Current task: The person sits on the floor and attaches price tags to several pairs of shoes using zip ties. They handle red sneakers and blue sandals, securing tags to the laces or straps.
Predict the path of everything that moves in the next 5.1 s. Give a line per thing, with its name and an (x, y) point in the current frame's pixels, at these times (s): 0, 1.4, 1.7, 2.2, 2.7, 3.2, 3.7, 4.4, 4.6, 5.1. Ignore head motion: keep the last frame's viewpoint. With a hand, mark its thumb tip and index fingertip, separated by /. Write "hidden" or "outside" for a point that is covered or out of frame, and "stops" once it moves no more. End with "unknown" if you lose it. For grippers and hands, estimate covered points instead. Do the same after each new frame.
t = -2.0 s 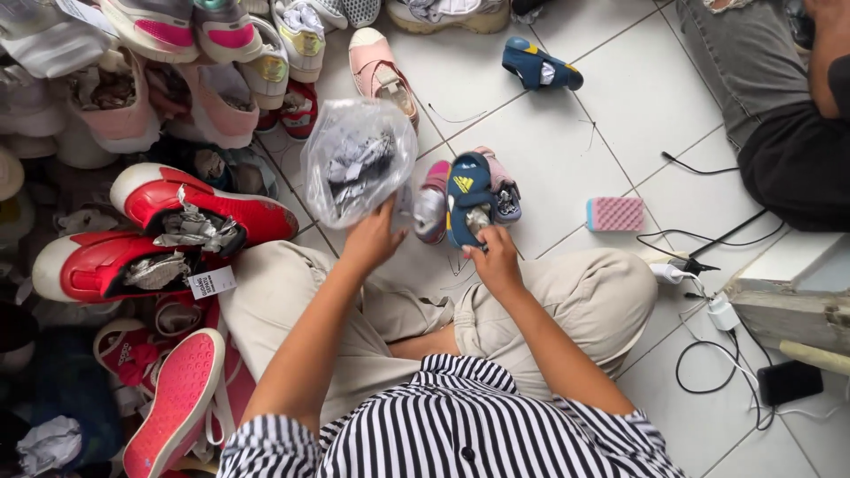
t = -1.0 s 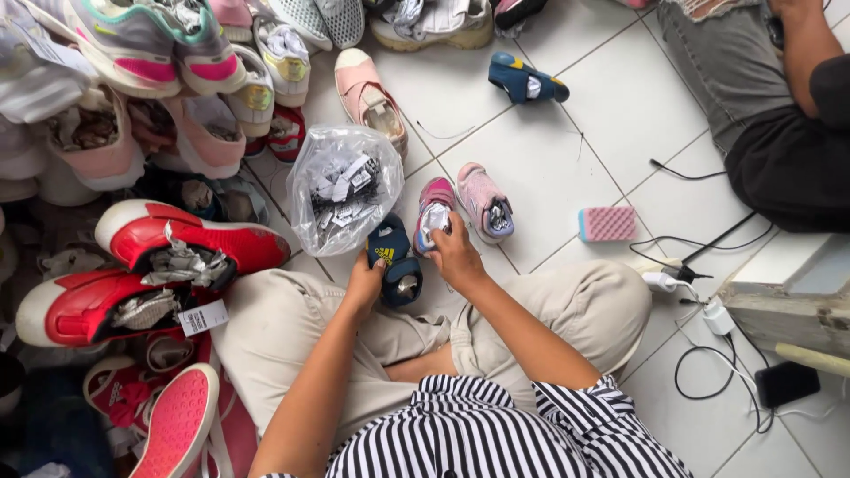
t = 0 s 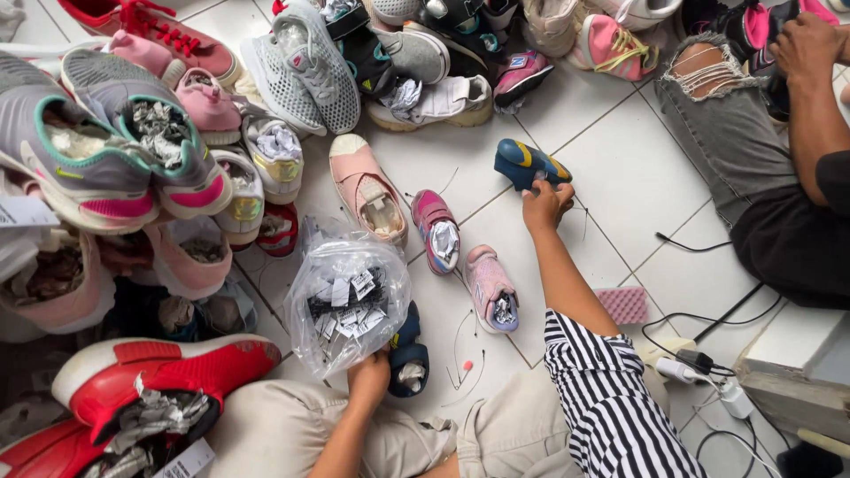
blue sandal with yellow logo: (406, 351) (408, 351) (397, 357) (395, 379) (395, 379) (395, 379) (395, 379) (395, 379) (395, 379) (402, 380)
blue sandal with yellow logo: (531, 166) (463, 358) (434, 364) (438, 370) stops
magenta child's sneaker: (522, 77) (522, 77) (522, 77) (522, 77) (522, 77) (522, 77) (535, 87) (483, 219) stops
left hand: (380, 344)/(381, 345) (388, 348)/(382, 332) (375, 354)/(371, 347) outside outside outside unknown
right hand: (526, 190)/(530, 186) (464, 387)/(476, 368) (432, 384)/(431, 349) (517, 240)/(521, 226) (673, 161)/(667, 162) (516, 186)/(511, 181) (516, 87)/(543, 102) (498, 239)/(497, 234) (487, 250)/(497, 240) (491, 342)/(486, 330)

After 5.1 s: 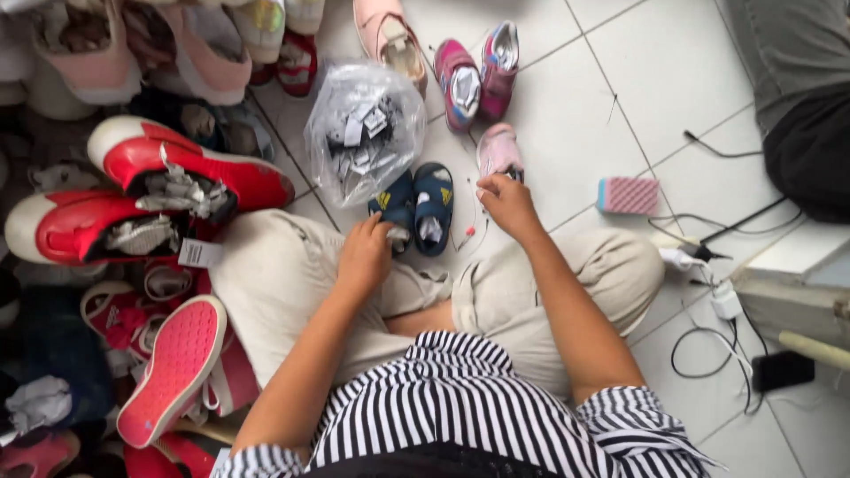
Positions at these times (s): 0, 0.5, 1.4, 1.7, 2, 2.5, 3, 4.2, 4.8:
thin zip tie: (475, 228) (463, 245) (440, 244) hidden hidden hidden hidden hidden hidden
left hand: (384, 238)/(387, 226) (386, 243)/(388, 230) (427, 253)/(426, 251) (416, 248)/(415, 246) (407, 247)/(404, 250) (353, 138)/(363, 125) (381, 132)/(383, 127) (374, 137)/(384, 112) (375, 145)/(362, 125)
right hand: (483, 190)/(480, 180) (469, 224)/(471, 223) (446, 232)/(448, 232) (431, 242)/(433, 227) (420, 242)/(424, 239) (446, 200)/(449, 200) (449, 199)/(451, 199) (475, 196)/(478, 194) (491, 190)/(492, 186)

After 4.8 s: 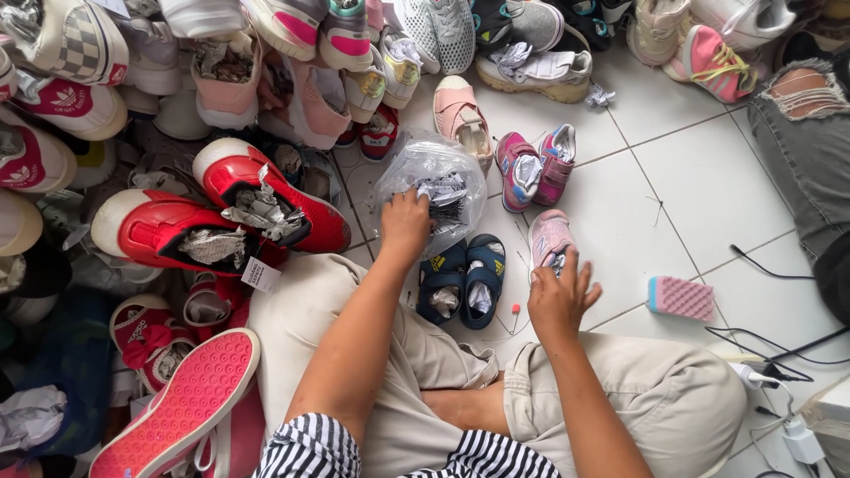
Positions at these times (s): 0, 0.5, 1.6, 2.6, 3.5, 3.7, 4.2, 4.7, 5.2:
clear plastic bag of tags: (430, 194) (432, 187) (463, 197) (461, 201) (440, 200) (434, 196) stops
white price tag: hidden hidden hidden hidden (466, 205) (466, 204) (448, 202) (454, 222) (472, 206)
left hand: (428, 220)/(421, 200) (418, 193)/(418, 184) (429, 187)/(439, 165) (408, 161)/(390, 149) (418, 195)/(411, 163) (443, 211)/(455, 188) (438, 214)/(436, 203) (422, 223)/(425, 193) (438, 206)/(437, 206)
right hand: (538, 278)/(538, 274) (549, 279)/(552, 277) (502, 217)/(495, 214) (423, 179)/(427, 180) (481, 207)/(476, 203) (479, 203)/(475, 200) (462, 195)/(458, 194) (464, 217)/(459, 215) (479, 208)/(476, 207)

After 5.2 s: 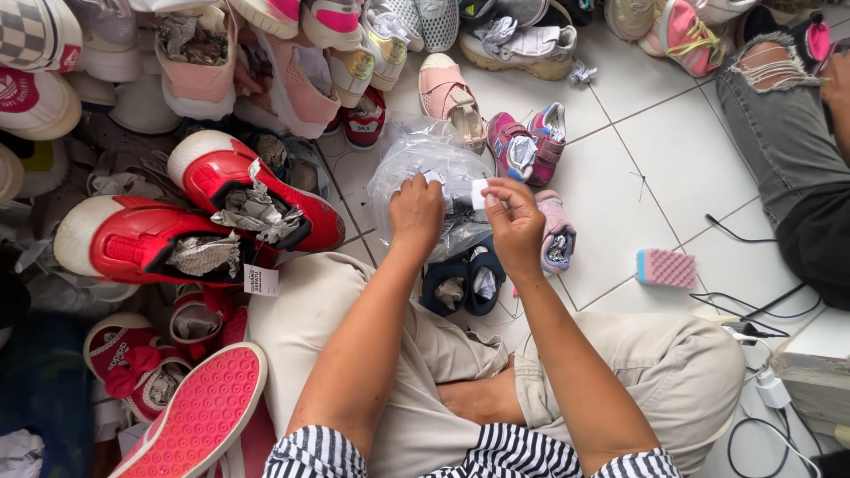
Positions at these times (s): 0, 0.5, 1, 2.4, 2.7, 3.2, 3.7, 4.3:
white price tag: (479, 194) (479, 192) (476, 196) (451, 230) (472, 268) (514, 322) (522, 296) (501, 264)
thin zip tie: hidden hidden hidden hidden hidden hidden (512, 280) (549, 283)
left hand: (434, 194)/(433, 194) (435, 188)/(425, 172) (436, 198)/(423, 168) (454, 217)/(447, 173) (483, 262)/(467, 196) (513, 301)/(486, 262) (506, 283)/(504, 282) (484, 262)/(485, 259)
right hand: (488, 196)/(483, 195) (489, 194)/(484, 193) (485, 195)/(479, 195) (454, 162)/(443, 174) (478, 242)/(471, 235) (519, 309)/(513, 296) (535, 286)/(528, 280) (565, 262)/(550, 260)

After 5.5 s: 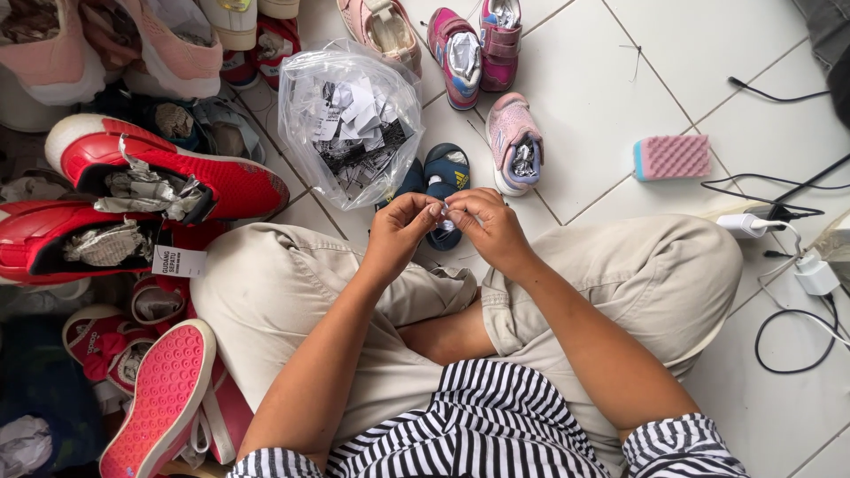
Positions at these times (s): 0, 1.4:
left hand: (440, 204)/(443, 205) (425, 211)/(424, 206)
right hand: (452, 209)/(447, 208) (459, 186)/(449, 195)

